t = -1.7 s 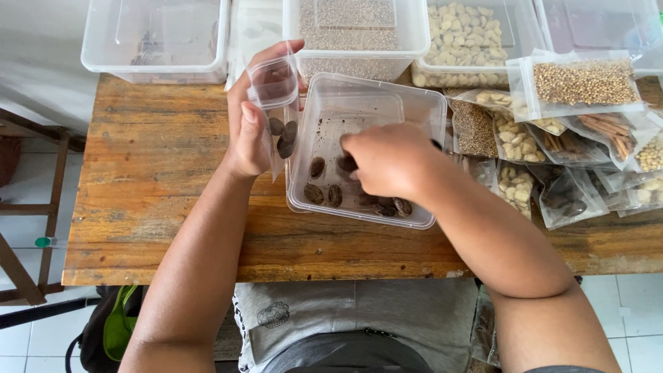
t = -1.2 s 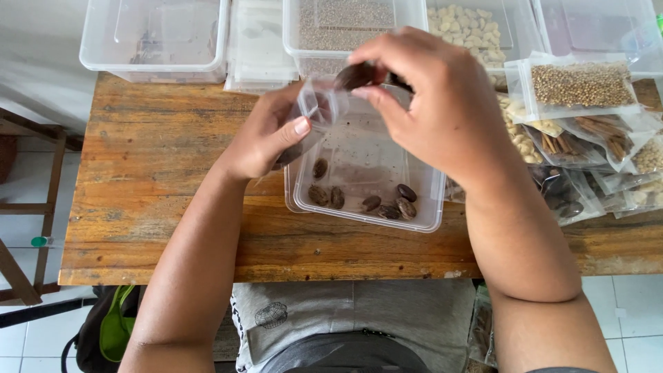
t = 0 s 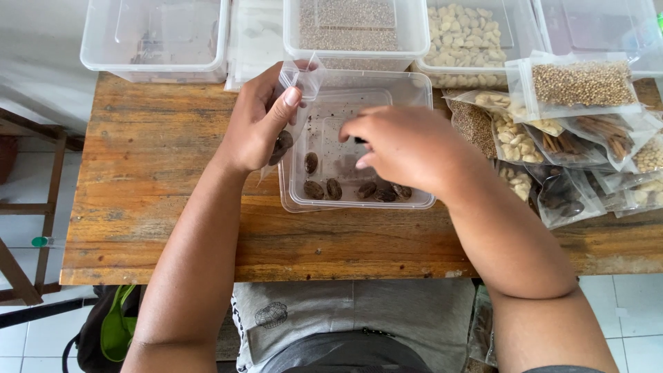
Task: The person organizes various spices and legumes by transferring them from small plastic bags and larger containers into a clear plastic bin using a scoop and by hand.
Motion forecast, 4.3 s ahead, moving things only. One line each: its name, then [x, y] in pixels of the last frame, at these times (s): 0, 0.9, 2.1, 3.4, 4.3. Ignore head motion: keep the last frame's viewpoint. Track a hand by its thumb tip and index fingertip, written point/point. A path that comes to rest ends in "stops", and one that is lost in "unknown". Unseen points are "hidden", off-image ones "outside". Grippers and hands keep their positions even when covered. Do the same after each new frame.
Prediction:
clear zip bag of dark nutmegs: [290, 109] [275, 112] [310, 106] [299, 104] [224, 73]
black measuring scoop: [359, 139] [332, 173] [353, 82] [324, 93] [400, 76]
left hand: [297, 91]/[317, 69] [250, 73]/[298, 49] [338, 134]/[317, 61] [327, 128]/[310, 58] [230, 87]/[221, 27]
right hand: [363, 166]/[347, 144] [357, 185]/[342, 189] [347, 89]/[344, 70] [320, 89]/[315, 86] [416, 8]/[411, 31]

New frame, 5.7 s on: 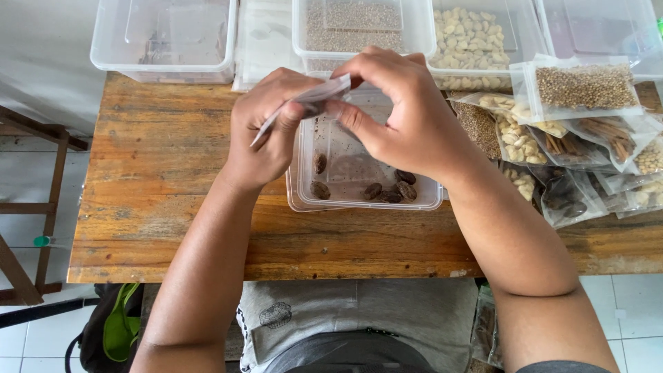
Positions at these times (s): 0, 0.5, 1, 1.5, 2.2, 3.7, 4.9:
clear zip bag of dark nutmegs: [309, 103] [322, 92] [337, 123] [334, 124] [337, 137] [592, 31] [646, 14]
zip bag of coriander seeds: [581, 86] [581, 86] [581, 86] [581, 86] [581, 86] hidden [563, 87]
left hand: [303, 108]/[331, 100] [293, 88]/[305, 85] [301, 89]/[317, 93] [324, 106]/[329, 116] [321, 94]/[326, 109] [336, 94]/[340, 100] [345, 102]/[346, 105]
right hand: [324, 110]/[330, 90] [350, 76]/[366, 96] [355, 82]/[354, 104] [341, 92]/[358, 111] [322, 108]/[336, 108] [554, 85]/[620, 1] [548, 125]/[561, 56]

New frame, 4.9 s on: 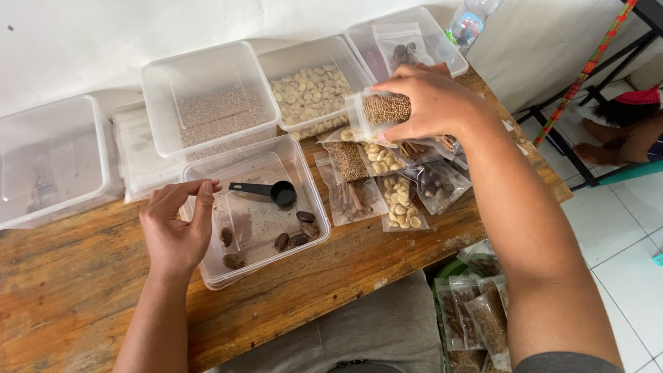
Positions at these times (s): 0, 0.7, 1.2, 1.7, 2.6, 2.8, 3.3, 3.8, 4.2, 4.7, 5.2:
clear zip bag of dark nutmegs: [401, 49] [404, 52] [403, 64] stops
black measuring scoop: [268, 192] [268, 192] [268, 192] [268, 192] [299, 161] [301, 165] [293, 163] [304, 145] [289, 155] [307, 120] [305, 145]
clear plastic tub with nutmegs: [259, 209] [259, 209] [259, 209] [259, 209] [259, 209] [259, 209] [259, 209] [252, 208] [246, 206] [244, 205] [236, 207]
zip bag of coriander seeds: [384, 109] [412, 75] [431, 53] stops
left hand: [210, 184]/[217, 185] [211, 183]/[219, 187] [187, 182]/[182, 166] [192, 190]/[185, 174] [181, 198]/[185, 175] [180, 197]/[185, 176] [180, 198]/[185, 177] [181, 200]/[189, 180] [172, 198]/[178, 179] [166, 196]/[175, 177] [152, 186]/[159, 174]
right hand: [382, 142]/[372, 88] [392, 71]/[409, 40] [310, 137]/[312, 107] [268, 209]/[266, 187] [284, 156]/[278, 150] [295, 153]/[295, 148] [305, 141]/[305, 154] [316, 123]/[316, 141] [309, 135]/[312, 150] [330, 105]/[325, 116] [304, 141]/[304, 145]

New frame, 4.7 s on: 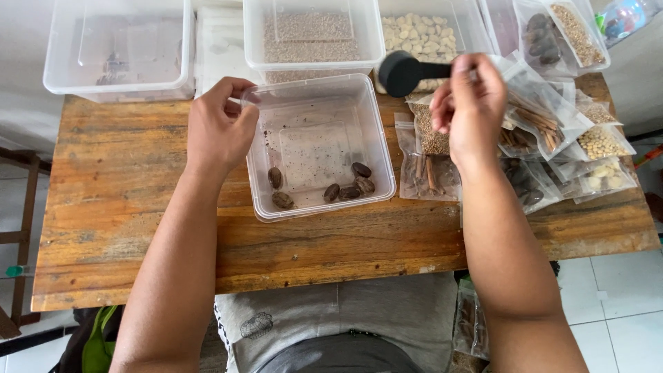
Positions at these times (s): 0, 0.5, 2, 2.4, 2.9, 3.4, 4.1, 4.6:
black measuring scoop: [414, 73] [396, 101] [390, 130] stops
clear plastic tub with nutmegs: [319, 146] [312, 146] [363, 98] [363, 96] [353, 104] [344, 138] [321, 186] [332, 227]
clear plastic lid: hidden hidden [309, 160] [315, 170] [322, 180] [295, 199] [256, 168] [235, 160]
left hand: [247, 111]/[258, 93] [236, 96]/[245, 85] [255, 131]/[257, 111] [253, 135]/[261, 121] [263, 149]/[265, 128] [231, 178]/[225, 148] [201, 164]/[161, 127] [171, 132]/[146, 98]
right hand: [461, 61]/[447, 72] [406, 95]/[403, 100] [430, 86]/[421, 83] [430, 81]/[421, 80] [426, 91]/[418, 81] [409, 108]/[403, 99] [372, 149]/[366, 139] [369, 175]/[345, 154]

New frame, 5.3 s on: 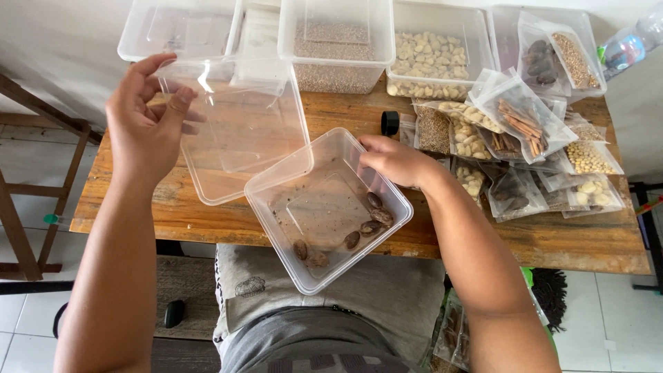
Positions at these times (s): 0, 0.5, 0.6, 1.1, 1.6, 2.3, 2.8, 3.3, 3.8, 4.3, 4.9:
clear plastic tub with nutmegs: [328, 209] [330, 208] [329, 200] [316, 166] [317, 162] [314, 159] [313, 152] stops
clear plastic lid: [238, 128] [229, 144] [225, 133] [304, 144] [316, 155] [312, 155] [317, 151] [315, 151] [310, 150] stops
left hand: [188, 89]/[173, 58] [173, 97]/[180, 74] [160, 88]/[156, 61] [242, 185]/[246, 185] [284, 234]/[288, 220] [289, 201]/[301, 158] [299, 145]/[273, 92] [279, 132]/[274, 93] [277, 130]/[264, 135] [281, 58]/[210, 2] [257, 61]/[201, 11]
right hand: [361, 159]/[347, 145] [363, 158]/[346, 152] [364, 154]/[348, 144] [384, 106]/[356, 116] [383, 104]/[358, 100] [353, 124]/[345, 106] [349, 129]/[343, 113] [345, 130]/[342, 113] [344, 130]/[344, 110] [404, 76]/[411, 74] [429, 63]/[428, 76]

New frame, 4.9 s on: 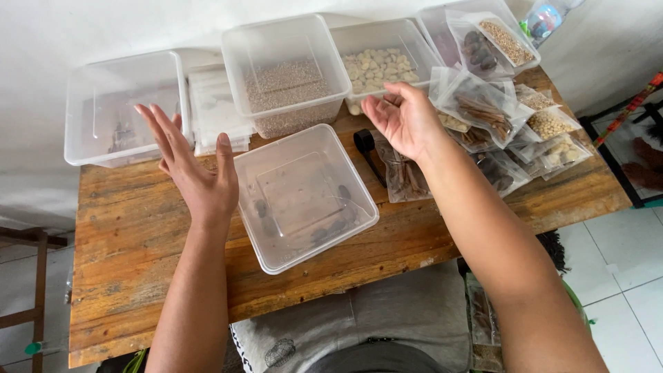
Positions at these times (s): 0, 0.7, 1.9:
clear tub of pale candlenuts: [379, 65] [387, 66] [391, 80]
left hand: [224, 132]/[155, 106] [211, 142]/[221, 185] [227, 142]/[236, 163]
right hand: [387, 85]/[388, 96] [403, 75]/[401, 86] [449, 98]/[433, 93]

